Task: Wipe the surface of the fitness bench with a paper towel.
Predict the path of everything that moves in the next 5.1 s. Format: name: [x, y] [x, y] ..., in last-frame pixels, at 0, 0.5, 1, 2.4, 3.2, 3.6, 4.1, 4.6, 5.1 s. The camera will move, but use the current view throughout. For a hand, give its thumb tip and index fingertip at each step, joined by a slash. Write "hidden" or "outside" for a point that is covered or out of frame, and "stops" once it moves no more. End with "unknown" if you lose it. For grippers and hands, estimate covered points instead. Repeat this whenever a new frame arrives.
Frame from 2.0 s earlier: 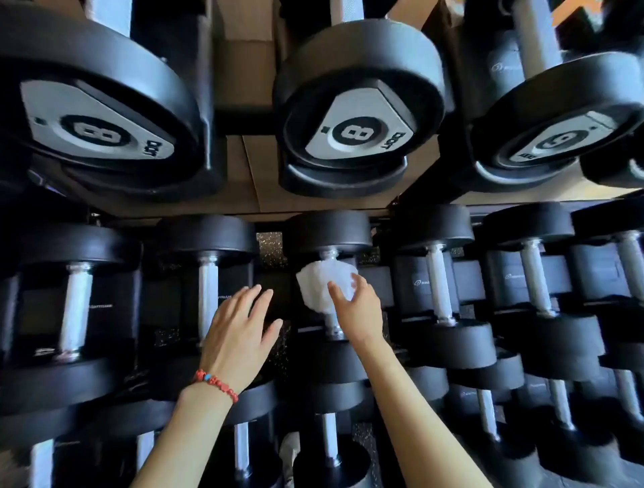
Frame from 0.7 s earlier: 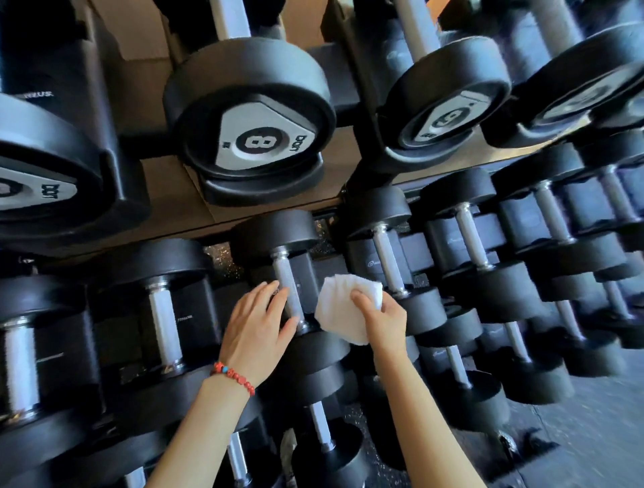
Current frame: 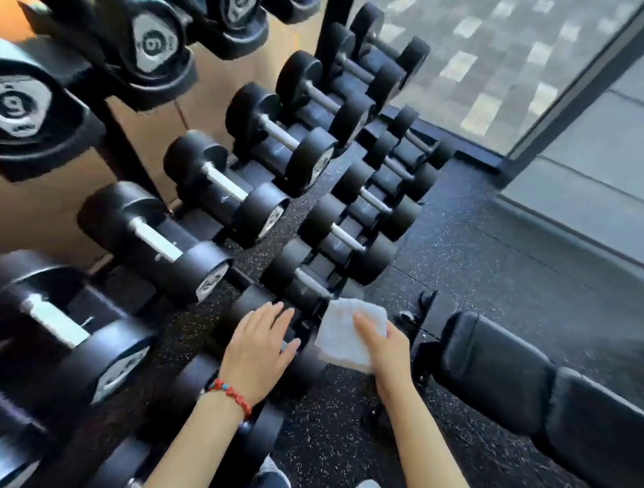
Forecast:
folded white paper towel: [351, 333] [576, 430] [551, 393] [492, 356] [500, 396] [519, 355] [532, 375] [534, 411] [559, 392]
left hand: [296, 322]/[283, 321] [531, 377]/[486, 363] [506, 342]/[489, 331] [460, 357]/[459, 341] [473, 358]/[474, 344] [476, 362]/[477, 344] [494, 370]/[494, 352] [502, 372]/[498, 352] [520, 387]/[517, 367]
right hand: [355, 316]/[355, 318] [588, 417]/[580, 416] [562, 386]/[563, 387] [488, 348]/[510, 354] [494, 385]/[517, 393] [516, 346]/[536, 351] [528, 362]/[549, 369] [529, 402]/[547, 404] [554, 379]/[580, 386]

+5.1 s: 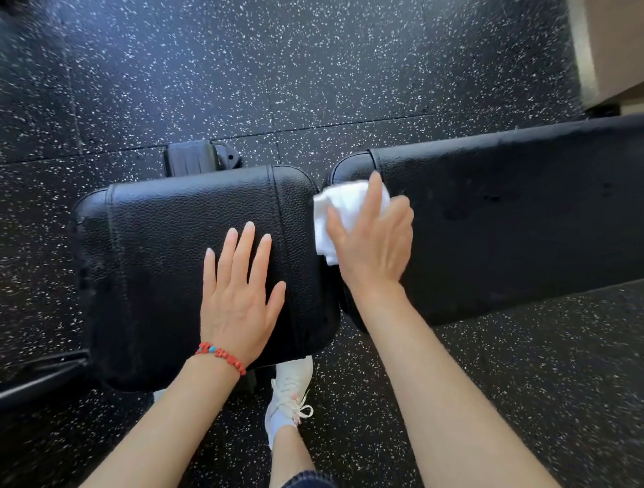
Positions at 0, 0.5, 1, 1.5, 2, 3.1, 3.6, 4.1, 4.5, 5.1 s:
folded white paper towel: [351, 219] [364, 273] [424, 287] [418, 174] [451, 239] [521, 179] [555, 156] [573, 216] [579, 207] [597, 235]
left hand: [278, 275]/[261, 235] [280, 280]/[262, 238] [312, 304]/[298, 259] [359, 254]/[341, 216] [384, 242]/[364, 203] [445, 236]/[430, 198] [484, 235]/[462, 197] [500, 226]/[477, 193] [515, 210]/[496, 175] [540, 216]/[523, 180]
right hand: [331, 204]/[379, 178] [342, 266]/[389, 244] [410, 275]/[463, 252] [398, 158]/[440, 139] [428, 224]/[469, 200] [504, 169]/[545, 149] [542, 142]/[578, 129] [589, 190]/[600, 180] [587, 189]/[603, 188] [607, 215]/[623, 215]

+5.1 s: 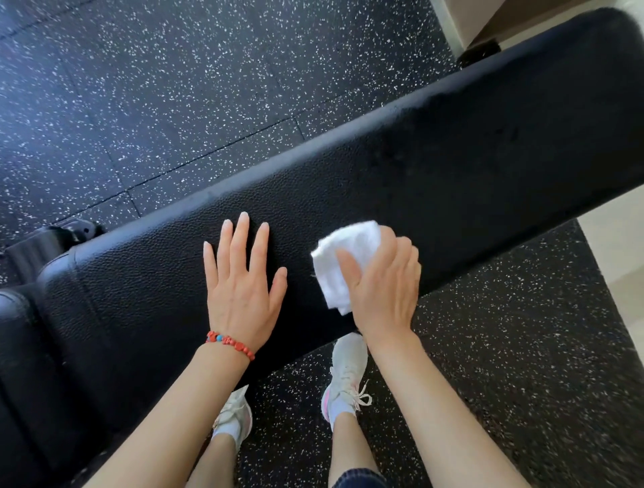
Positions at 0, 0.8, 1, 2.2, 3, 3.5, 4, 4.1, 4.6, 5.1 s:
folded white paper towel: [349, 265] [439, 177] [396, 188] [416, 120] [477, 117] [494, 182] [546, 185] [532, 192] [559, 157] [568, 67]
left hand: [278, 263]/[258, 225] [315, 251]/[294, 214] [315, 226]/[288, 191] [372, 186]/[345, 154] [413, 174]/[386, 141] [426, 192]/[414, 153] [452, 187]/[439, 147] [469, 177]/[453, 138] [500, 143]/[477, 108] [503, 139]/[480, 105]
right hand: [346, 245]/[381, 232] [437, 154]/[471, 144] [392, 163]/[428, 157] [409, 95]/[443, 79] [480, 93]/[504, 95] [502, 161]/[522, 166] [553, 164]/[577, 175] [539, 169]/[560, 176] [568, 134]/[583, 137] [574, 45]/[599, 40]

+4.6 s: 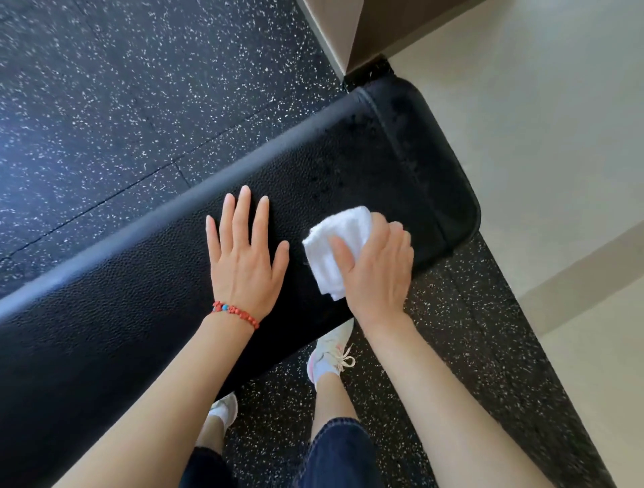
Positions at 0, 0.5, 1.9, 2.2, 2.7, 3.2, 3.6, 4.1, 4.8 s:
folded white paper towel: [341, 250] [350, 148] [409, 138] [447, 213] [477, 328] outside outside hidden outside
left hand: [281, 239]/[258, 200] [281, 236]/[258, 199] [341, 199]/[321, 157] [351, 213]/[331, 172] [381, 277]/[388, 222] [549, 394]/[529, 306] outside unknown
right hand: [338, 231]/[373, 221] [343, 130]/[380, 116] [412, 114]/[446, 113] [453, 191]/[479, 196] [496, 307]/[501, 308] outside outside unknown

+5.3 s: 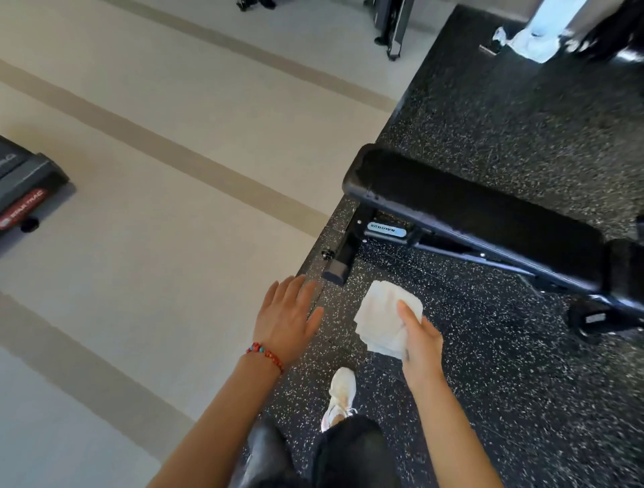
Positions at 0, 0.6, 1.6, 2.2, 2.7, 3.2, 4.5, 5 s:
folded white paper towel: [388, 319] [421, 198] [379, 170] [374, 156] [365, 162] [374, 184] [393, 179] [408, 164]
left hand: [320, 304]/[309, 290] [376, 181]/[364, 180] [358, 172]/[350, 173] [354, 185]/[348, 176] [349, 188]/[343, 179] [353, 180]/[349, 175] [373, 177]/[371, 168] [373, 176]/[371, 168]
right hand: [395, 303]/[395, 305] [425, 184]/[428, 188] [380, 163]/[384, 162] [374, 147]/[383, 141] [365, 152]/[373, 150] [375, 178]/[384, 177] [388, 173]/[404, 176] [404, 158]/[419, 159]

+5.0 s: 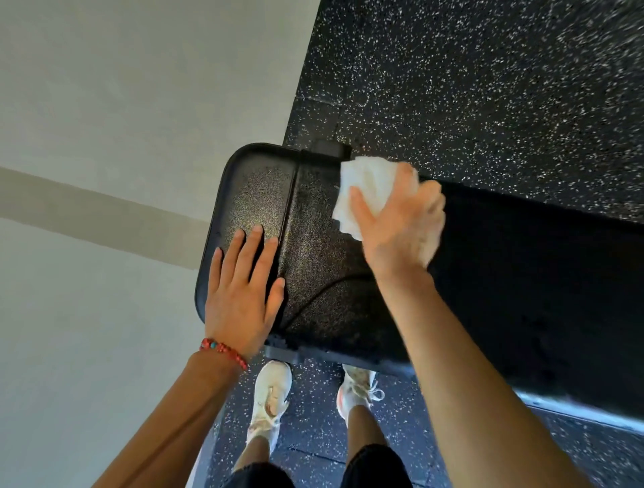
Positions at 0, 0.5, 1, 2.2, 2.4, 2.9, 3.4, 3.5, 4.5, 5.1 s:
folded white paper towel: [372, 197] [329, 266] [305, 309] [453, 263] [466, 350] [490, 214] [554, 244] [504, 259] [605, 368] [622, 391]
left hand: [278, 273]/[270, 236] [263, 298]/[267, 261] [242, 311]/[253, 279] [367, 325]/[362, 285] [399, 312]/[392, 270] [407, 292]/[400, 255] [428, 280]/[421, 241] [429, 279]/[422, 239] [487, 337]/[479, 298] [534, 346]/[521, 304]
right hand: [356, 189]/[403, 170] [310, 256]/[358, 244] [286, 300]/[339, 291] [437, 255]/[489, 239] [450, 335]/[495, 325] [475, 202]/[526, 180] [543, 231]/[591, 229] [495, 248]/[535, 240] [604, 358]/[643, 355] [615, 381]/outside

